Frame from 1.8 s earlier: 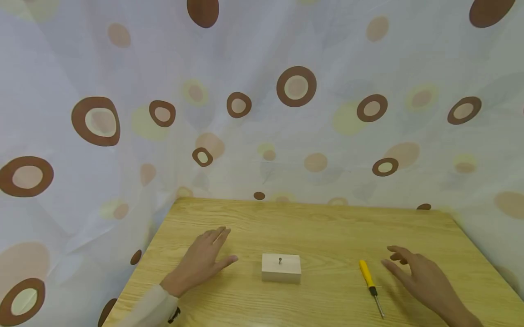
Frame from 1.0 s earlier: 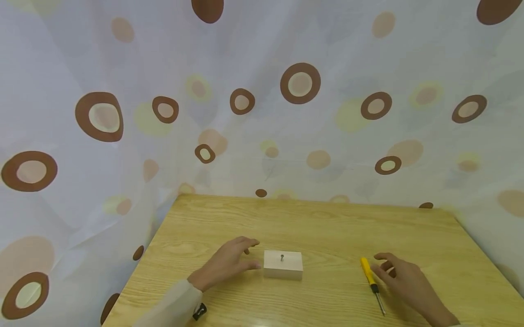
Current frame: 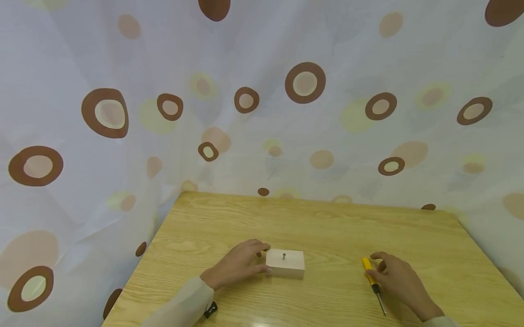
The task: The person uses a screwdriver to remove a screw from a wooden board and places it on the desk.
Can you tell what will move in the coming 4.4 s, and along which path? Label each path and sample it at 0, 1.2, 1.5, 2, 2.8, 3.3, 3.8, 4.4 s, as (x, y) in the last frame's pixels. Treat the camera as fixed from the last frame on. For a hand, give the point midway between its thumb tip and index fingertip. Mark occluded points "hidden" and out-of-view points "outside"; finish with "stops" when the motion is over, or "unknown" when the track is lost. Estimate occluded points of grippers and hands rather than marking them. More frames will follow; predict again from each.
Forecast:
yellow-handled screwdriver: (373, 283) (373, 280) (368, 271) (358, 262) (331, 244) (318, 238) (302, 236) (287, 234)
right hand: (368, 260) (364, 255) (358, 246) (350, 236) (328, 220) (318, 216) (303, 214) (290, 215)

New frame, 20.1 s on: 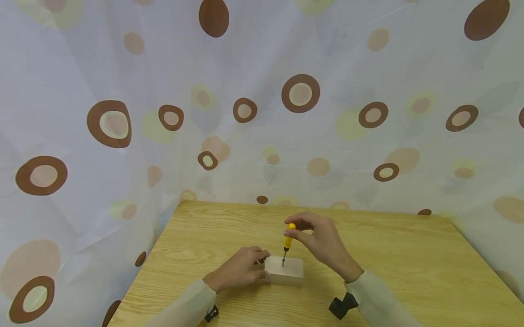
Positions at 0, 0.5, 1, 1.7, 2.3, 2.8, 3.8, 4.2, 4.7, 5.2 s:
right hand: (290, 227) (290, 225) (289, 224) (289, 224) (290, 224) (290, 226) (289, 224) (290, 222) (290, 222) (298, 217)

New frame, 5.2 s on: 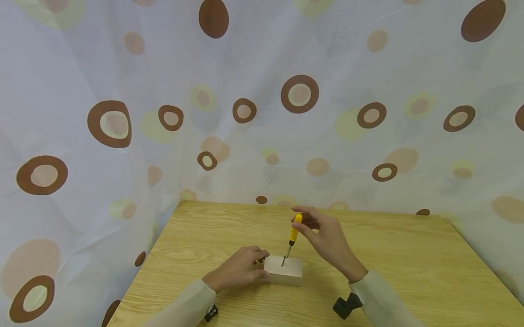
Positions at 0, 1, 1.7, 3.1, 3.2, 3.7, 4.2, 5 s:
yellow-handled screwdriver: (293, 236) (314, 244) (327, 253) (352, 272) (353, 273) (359, 278) (363, 281) (363, 284)
right hand: (297, 216) (316, 218) (327, 225) (349, 242) (350, 243) (355, 247) (359, 250) (357, 254)

